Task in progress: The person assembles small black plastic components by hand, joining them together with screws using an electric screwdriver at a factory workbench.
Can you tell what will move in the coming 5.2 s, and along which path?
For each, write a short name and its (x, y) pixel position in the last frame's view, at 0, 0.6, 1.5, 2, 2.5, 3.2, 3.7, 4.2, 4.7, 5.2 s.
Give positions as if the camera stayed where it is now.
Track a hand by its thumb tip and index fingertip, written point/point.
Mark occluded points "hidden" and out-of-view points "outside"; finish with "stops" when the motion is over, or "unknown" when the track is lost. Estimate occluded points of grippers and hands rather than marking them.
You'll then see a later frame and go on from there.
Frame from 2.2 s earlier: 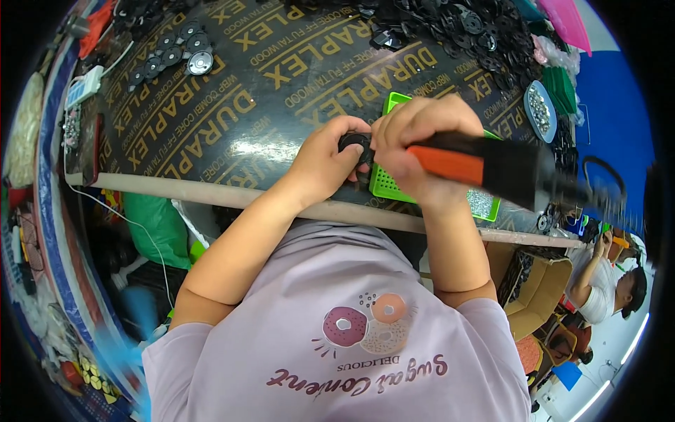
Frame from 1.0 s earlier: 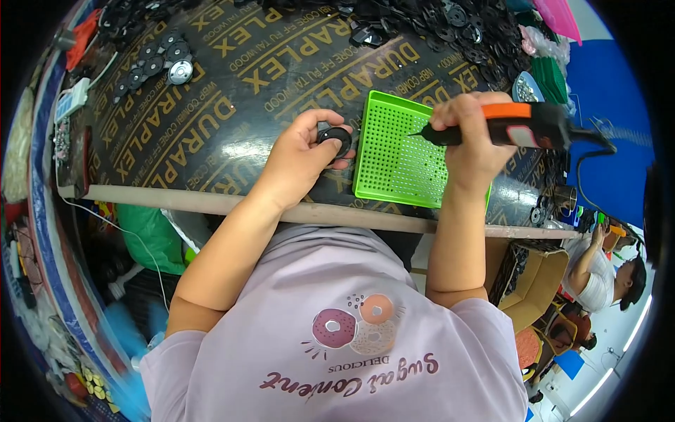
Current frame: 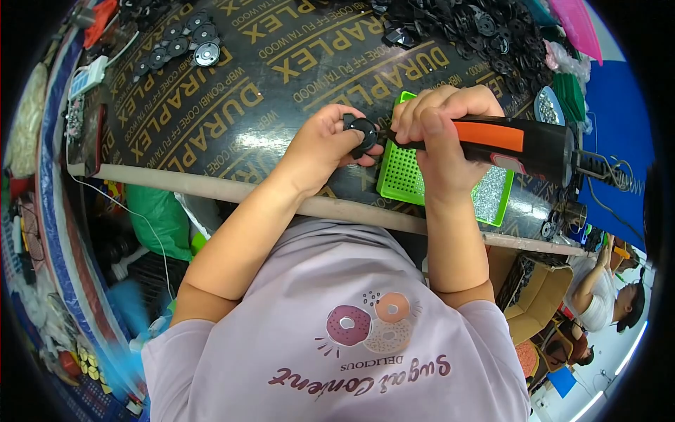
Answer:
black and orange electric screwdriver: (490, 142) (482, 143) (517, 140) (531, 140) (494, 135) (474, 117) (539, 147) (532, 144) (528, 149) (546, 163)
round black plastic part: (361, 135) (361, 135) (356, 132) (354, 134) (360, 130) (358, 132) (350, 151) (230, 209) hidden hidden
left hand: (363, 134)/(365, 120) (364, 133)/(365, 119) (359, 129)/(355, 113) (359, 134)/(362, 119) (364, 130)/(363, 115) (363, 128)/(364, 118) (347, 156)/(353, 142) (234, 228)/(234, 218) (235, 129)/(233, 122) (215, 59)/(199, 52)

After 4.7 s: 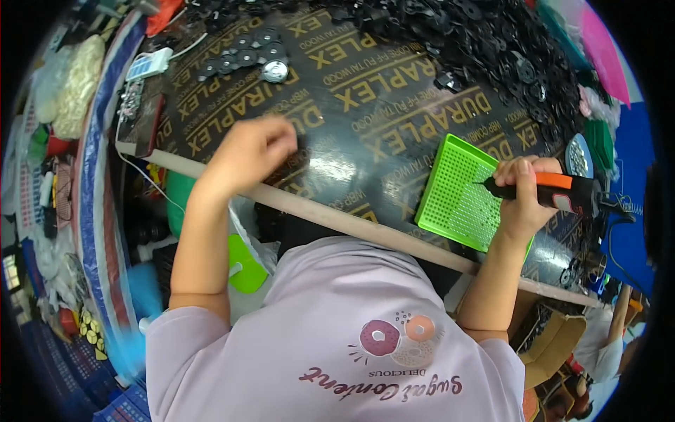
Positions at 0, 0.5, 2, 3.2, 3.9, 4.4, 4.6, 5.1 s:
black and orange electric screwdriver: (548, 190) (562, 203) (487, 202) (541, 185) (540, 190) (504, 183) (490, 184) (513, 231)
black plastic part with silver disc: (274, 72) (267, 73) (403, 167) (403, 174) (404, 172) (405, 173) (403, 172) (407, 175)
left hand: (291, 145)/(289, 139) (276, 76)/(260, 68) (413, 175)/(418, 163) (402, 170)/(404, 151) (406, 173)/(411, 151) (407, 174)/(413, 153) stops
right hand: (521, 160)/(531, 167) (561, 175)/(555, 177) (421, 179)/(448, 168) (505, 153)/(516, 163) (512, 156)/(525, 159) (433, 153)/(465, 153) (425, 158)/(448, 157) (444, 203)/(479, 193)

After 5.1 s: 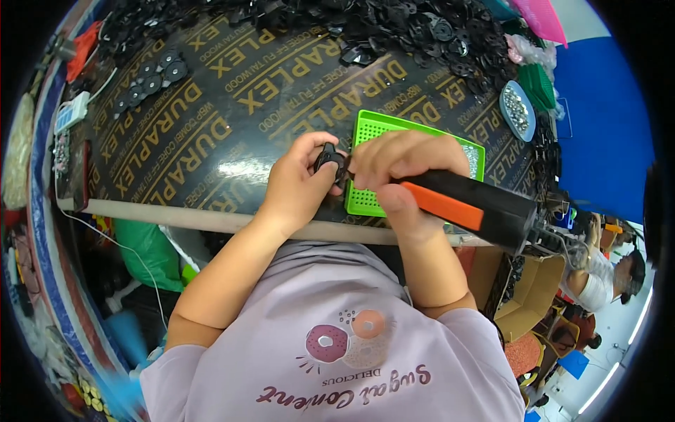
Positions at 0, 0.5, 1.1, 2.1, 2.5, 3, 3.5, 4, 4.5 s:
black and orange electric screwdriver: (451, 200) (451, 218) (499, 144) (492, 148) (489, 150) (513, 155) (450, 141) (432, 166) (470, 235)
black plastic part with silver disc: (331, 164) (337, 163) (324, 158) (323, 157) (325, 158) (326, 157) (328, 157) (326, 158) (315, 161)
left hand: (334, 164)/(336, 143) (339, 166)/(340, 147) (325, 157)/(322, 139) (326, 153)/(328, 140) (326, 155)/(328, 140) (329, 157)/(331, 141) (331, 154)/(331, 141) (326, 157)/(329, 144) (321, 167)/(320, 152)
right hand: (364, 186)/(403, 167) (384, 210)/(410, 177) (444, 120)/(462, 126) unknown

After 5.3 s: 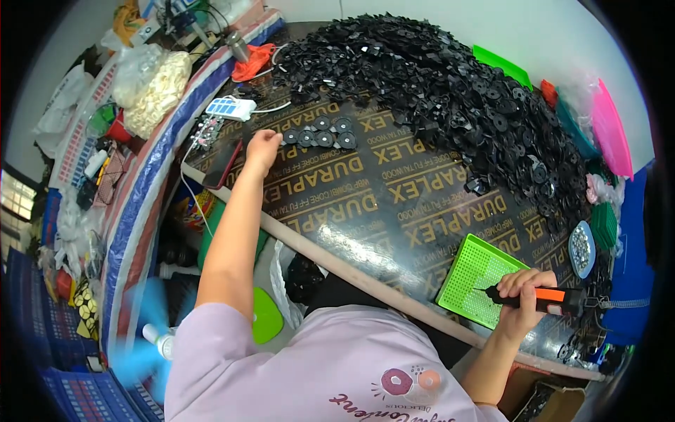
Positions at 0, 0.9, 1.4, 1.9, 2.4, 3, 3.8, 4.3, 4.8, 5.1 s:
black and orange electric screwdriver: (540, 299) (540, 277) (535, 275) (545, 287) (506, 271) (497, 282) (537, 288) (534, 289) (518, 279) (512, 274)
round black plastic part: (288, 137) (430, 273) (430, 270) (430, 268) (434, 267) (431, 271) (429, 263) stops
left hand: (282, 136)/(279, 137) (431, 276)/(435, 259) (432, 270)/(438, 255) (431, 270)/(438, 252) (433, 268)/(439, 254) (432, 275)/(439, 259) (427, 265)/(429, 249) (429, 265)/(433, 251) stops
right hand: (526, 285)/(531, 284) (510, 253)/(522, 259) (508, 254)/(517, 260) (540, 264)/(539, 268) (467, 250)/(486, 252) (466, 263)/(480, 263) (512, 264)/(523, 270) (506, 264)/(519, 269) (487, 256)/(504, 259) (475, 251)/(492, 254)

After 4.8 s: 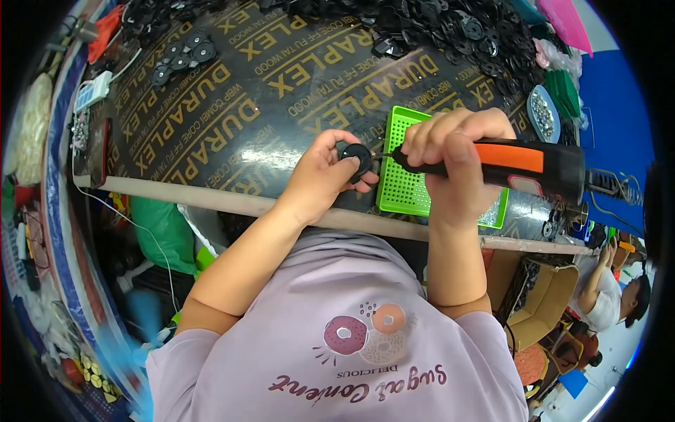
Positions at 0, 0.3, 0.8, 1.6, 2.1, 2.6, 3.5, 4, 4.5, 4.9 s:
black and orange electric screwdriver: (496, 165) (484, 158) (470, 167) (524, 172) (513, 161) (530, 174) (459, 143) (431, 143) (493, 168) (511, 174)
round black plastic part: (354, 159) (356, 160) (353, 161) (341, 149) (343, 151) (351, 150) (356, 153) (359, 146) hidden hidden
round black plastic part: (161, 74) (161, 74) (161, 74) (161, 74) (161, 74) (161, 74) (161, 74) (161, 74) (161, 74) (150, 87)
left hand: (358, 160)/(357, 143) (359, 161)/(359, 144) (356, 165)/(356, 146) (342, 153)/(339, 131) (341, 151)/(341, 133) (352, 150)/(357, 129) (358, 149)/(360, 132) (354, 147)/(357, 130) (245, 245)/(253, 230) (155, 86)/(148, 85)
right hand: (435, 135)/(463, 135) (411, 131)/(441, 129) (393, 160)/(428, 148) (476, 139)/(496, 145) (467, 129)/(487, 136) (520, 145)/(515, 149) (387, 120)/(417, 117) (364, 132)/(398, 120) (489, 162)/(477, 145) (495, 160)/(489, 149)

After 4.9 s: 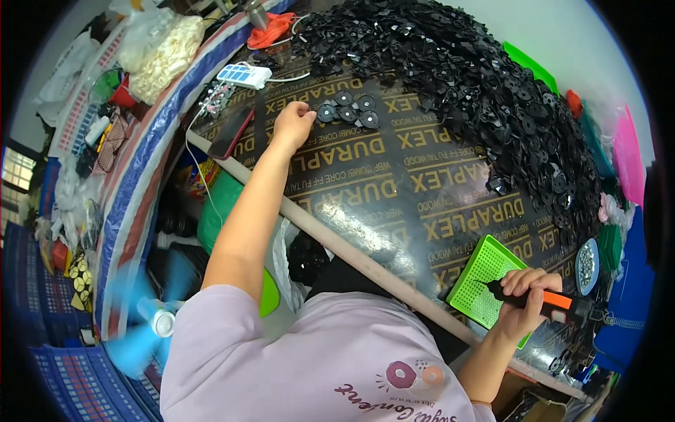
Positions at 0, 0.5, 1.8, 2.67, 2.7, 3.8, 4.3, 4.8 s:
black and orange electric screwdriver: (544, 302) (553, 312) (553, 309) (523, 294) (520, 295) (546, 302) stops
round black plastic part: (309, 113) (293, 112) (446, 273) (448, 274) (447, 273) (441, 260) stops
left hand: (314, 115)/(307, 109) (300, 105)/(294, 107) (446, 270)/(448, 259) (450, 271)/(448, 261) (451, 271)/(449, 262) (443, 262)/(450, 244) (444, 261)/(449, 248) (449, 261)/(454, 250)
right hand: (538, 290)/(537, 283) (540, 293)/(548, 295) (551, 290)/(554, 287) (485, 266)/(504, 267) (481, 267)/(503, 269) (523, 274)/(534, 280) (520, 274)/(532, 280) (527, 270)/(540, 272)

